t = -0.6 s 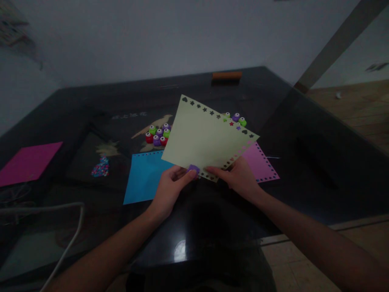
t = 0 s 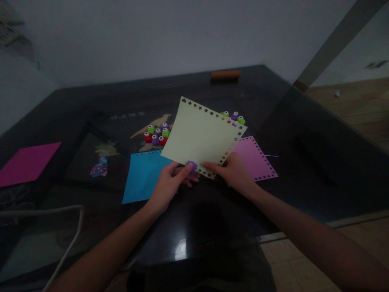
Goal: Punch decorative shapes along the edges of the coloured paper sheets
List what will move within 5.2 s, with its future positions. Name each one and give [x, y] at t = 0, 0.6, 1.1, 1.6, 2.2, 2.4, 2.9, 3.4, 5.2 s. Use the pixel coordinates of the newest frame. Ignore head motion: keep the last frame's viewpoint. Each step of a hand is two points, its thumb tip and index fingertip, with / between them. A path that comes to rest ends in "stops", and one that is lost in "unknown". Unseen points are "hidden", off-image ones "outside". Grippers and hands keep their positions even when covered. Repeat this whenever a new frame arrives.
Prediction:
pale yellow paper sheet: [202, 138] [189, 136] [185, 130] [183, 129] [192, 131] [189, 136] [202, 143] [207, 152] [171, 137]
purple craft punch: [191, 167] [186, 163] [181, 160] [178, 159] [190, 165] [200, 164] [210, 158] [210, 161] [224, 127]
left hand: [195, 165]/[194, 165] [189, 160]/[190, 162] [186, 159]/[183, 160] [183, 159]/[181, 162] [195, 170]/[193, 162] [200, 178]/[200, 167] [205, 185]/[196, 154] [202, 181]/[197, 154] [171, 157]/[176, 155]
right hand: [204, 164]/[202, 160] [204, 159]/[200, 162] [198, 171]/[189, 161] [200, 167]/[194, 166] [194, 173]/[196, 167] [196, 172]/[201, 163] [208, 163]/[207, 156] [209, 165]/[208, 159] [224, 130]/[225, 125]

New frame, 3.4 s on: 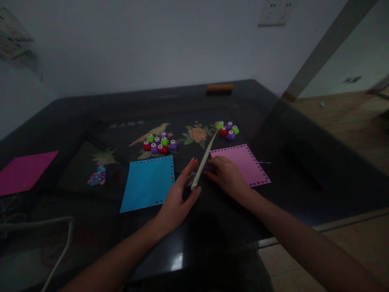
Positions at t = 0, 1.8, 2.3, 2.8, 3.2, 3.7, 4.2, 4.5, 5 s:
pale yellow paper sheet: [204, 160] [170, 145] [174, 148] [178, 150] [198, 161] [217, 170] [226, 167] [245, 159] [243, 166]
purple craft punch: [207, 168] [219, 136] [217, 130] stops
left hand: [199, 187]/[195, 161] [170, 165]/[175, 163] unknown
right hand: [206, 172]/[205, 166] [219, 139]/[220, 134] [211, 130]/[212, 127] [214, 127]/[216, 122] [232, 157]/[226, 165] [234, 164]/[228, 163] [244, 156]/[242, 155] [260, 150]/[258, 146] [255, 156]/[254, 149]

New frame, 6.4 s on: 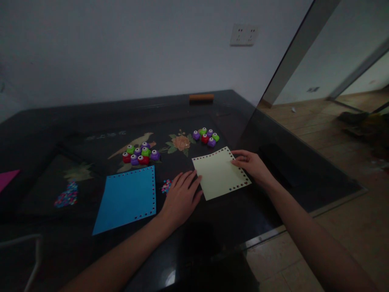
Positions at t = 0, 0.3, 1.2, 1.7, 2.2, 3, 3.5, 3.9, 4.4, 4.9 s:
left hand: [200, 191]/[202, 178] [200, 191]/[202, 177] [200, 191]/[202, 178] [199, 191]/[203, 177] [178, 182]/[183, 166] [123, 181]/[124, 168] [128, 189]/[127, 169] [129, 189]/[127, 172] [126, 186]/[123, 173] [126, 186]/[123, 172]
right hand: [231, 162]/[230, 154] [231, 161]/[230, 153] [234, 162]/[232, 155] [234, 162]/[232, 156] [235, 160]/[233, 155] [211, 157]/[208, 155] [147, 181]/[151, 165] [149, 183]/[151, 166] [149, 184]/[150, 165] [150, 184]/[147, 167]

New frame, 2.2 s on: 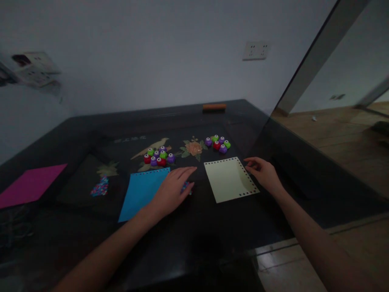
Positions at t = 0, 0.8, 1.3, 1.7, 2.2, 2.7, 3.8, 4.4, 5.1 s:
bright blue paper sheet: [142, 191] [142, 191] [142, 191] [142, 191] [142, 191] [147, 193] [139, 184] [148, 173] [148, 166]
left hand: [192, 183]/[197, 169] [144, 178]/[145, 168] [148, 186]/[147, 169] [148, 186]/[147, 171] [146, 184]/[144, 172] [146, 184]/[144, 171] [128, 167]/[131, 165] [145, 186]/[152, 180] [150, 187]/[148, 195]
right hand: [246, 167]/[244, 162] [223, 162]/[220, 161] [163, 180]/[167, 167] [165, 182]/[167, 167] [165, 183]/[167, 166] [166, 183]/[165, 168] [160, 170]/[168, 172] [165, 156]/[170, 158] [168, 152]/[173, 154]

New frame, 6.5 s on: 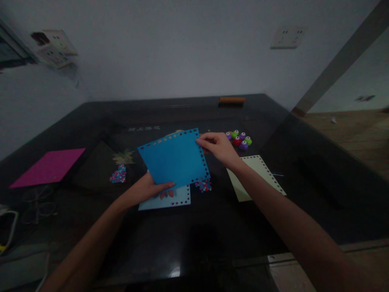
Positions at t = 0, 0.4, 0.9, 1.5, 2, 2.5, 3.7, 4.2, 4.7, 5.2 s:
bright blue paper sheet: [175, 158] [160, 146] [131, 137] [140, 139] [162, 147] [181, 148] [180, 156] [185, 160] stops
purple craft punch: [189, 150] [189, 150] [189, 150] [190, 151] [204, 162] [215, 169] [209, 178] stops
left hand: [175, 184]/[170, 194] [168, 173]/[165, 182] [153, 157]/[151, 152] [158, 160]/[159, 158] [176, 171]/[175, 172] [195, 171]/[195, 177] [196, 181]/[194, 192] [195, 185]/[193, 198] stops
right hand: [196, 141]/[200, 148] [199, 135]/[196, 142] [193, 146]/[193, 150] [187, 153]/[191, 149] [200, 169]/[201, 159] [218, 167]/[213, 162] [209, 181]/[209, 172] [206, 185]/[207, 178] [207, 183]/[209, 177] [208, 182]/[209, 177]

